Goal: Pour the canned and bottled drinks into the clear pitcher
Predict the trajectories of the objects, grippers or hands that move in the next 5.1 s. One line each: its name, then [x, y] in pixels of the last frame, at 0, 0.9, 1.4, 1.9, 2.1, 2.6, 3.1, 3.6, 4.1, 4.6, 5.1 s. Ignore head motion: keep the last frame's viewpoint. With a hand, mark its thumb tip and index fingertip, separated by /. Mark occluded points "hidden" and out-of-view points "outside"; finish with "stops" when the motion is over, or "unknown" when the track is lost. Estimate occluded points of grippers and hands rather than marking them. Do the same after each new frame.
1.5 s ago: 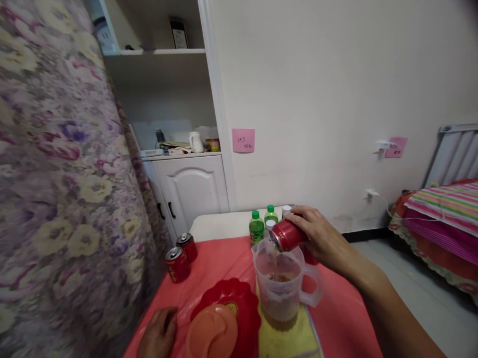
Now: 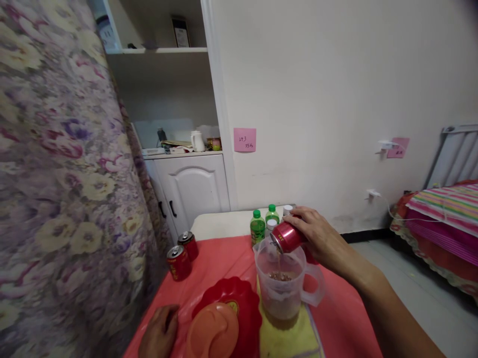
red drink can: [288, 236] [289, 243] [289, 240] [288, 234] [286, 235] [279, 236] [277, 238] [281, 243] [290, 247] stops
left hand: [175, 312]/[180, 310] [175, 314]/[180, 310] [174, 315]/[181, 310] [174, 317]/[182, 311] [174, 316]/[182, 311] [174, 316]/[183, 309] [174, 314]/[183, 307] [177, 315]/[185, 309] [171, 331]/[186, 315] [174, 342]/[184, 325] [175, 344]/[182, 329]
right hand: [302, 237]/[282, 220] [303, 237]/[280, 224] [304, 237]/[281, 225] [311, 235]/[282, 221] [310, 232]/[280, 220] [297, 230]/[272, 222] [292, 233]/[269, 225] [294, 239]/[274, 231] [304, 240]/[281, 231] [304, 240]/[281, 228] [306, 239]/[285, 229]

